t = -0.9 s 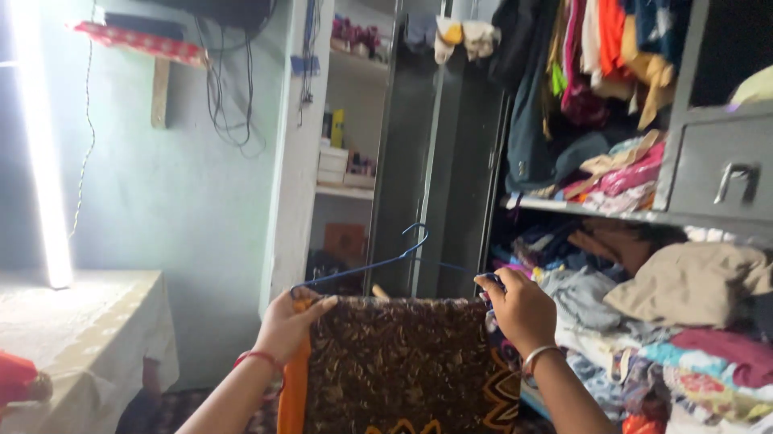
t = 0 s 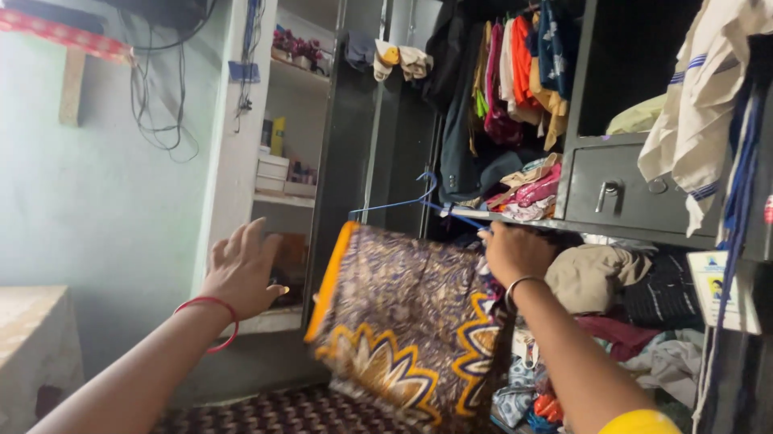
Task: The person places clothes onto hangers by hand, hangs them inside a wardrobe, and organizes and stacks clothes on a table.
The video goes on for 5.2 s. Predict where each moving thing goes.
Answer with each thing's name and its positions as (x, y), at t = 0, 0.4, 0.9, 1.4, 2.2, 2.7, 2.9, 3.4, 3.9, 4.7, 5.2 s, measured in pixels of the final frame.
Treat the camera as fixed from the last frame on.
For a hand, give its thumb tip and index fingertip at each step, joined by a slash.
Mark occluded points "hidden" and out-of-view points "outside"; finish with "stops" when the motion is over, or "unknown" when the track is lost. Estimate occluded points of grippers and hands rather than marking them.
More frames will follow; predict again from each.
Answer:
brown patterned saree on blue hanger: (408, 319) (493, 324) (368, 322) (298, 426) (330, 395) outside (313, 408) outside outside hidden hidden
small navy and pink floral cloth: (498, 295) (520, 279) (466, 278) (388, 365) (411, 401) (386, 429) (354, 405) outside outside (76, 394) outside
left hand: (283, 291)/(277, 233) (259, 277)/(276, 230) (255, 289)/(235, 242) (213, 368)/(165, 346) (277, 372)/(266, 370) (261, 396)/(260, 395) (255, 383)/(257, 376) outside outside outside outside
right hand: (486, 232)/(497, 238) (521, 220)/(518, 216) (457, 211)/(468, 214) (370, 315)/(375, 312) (399, 368)/(396, 359) (378, 384)/(381, 381) (372, 375)/(376, 372) outside outside/(340, 433) (69, 355)/(72, 339) outside

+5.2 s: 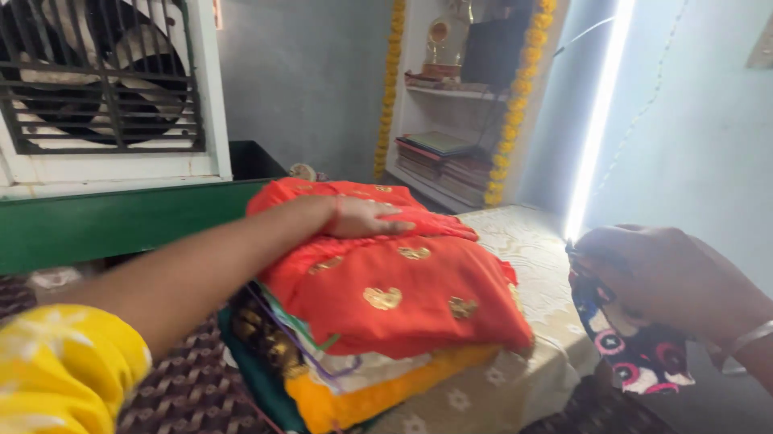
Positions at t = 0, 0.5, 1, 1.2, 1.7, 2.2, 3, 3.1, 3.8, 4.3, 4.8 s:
small navy and pink floral cloth: (632, 344) (429, 272) (348, 260) (412, 285) (410, 295) (416, 310) hidden hidden hidden hidden hidden
red and cream garments on hangers: (393, 275) (393, 275) (385, 249) (388, 251) (388, 251) (394, 252) (445, 227) (461, 215) outside outside outside
left hand: (407, 232)/(399, 210) (369, 185)/(371, 190) (301, 228)/(307, 199) (297, 230)/(302, 199) (294, 229)/(300, 199) (287, 222)/(293, 210) (334, 146)/(309, 119) (387, 167)/(353, 115) outside outside outside
right hand: (585, 275)/(577, 254) (362, 230)/(355, 207) (302, 355)/(312, 319) (300, 348)/(324, 327) (318, 337)/(319, 317) (306, 344)/(323, 325) (454, 154)/(467, 152) (491, 134)/(505, 133) outside outside outside

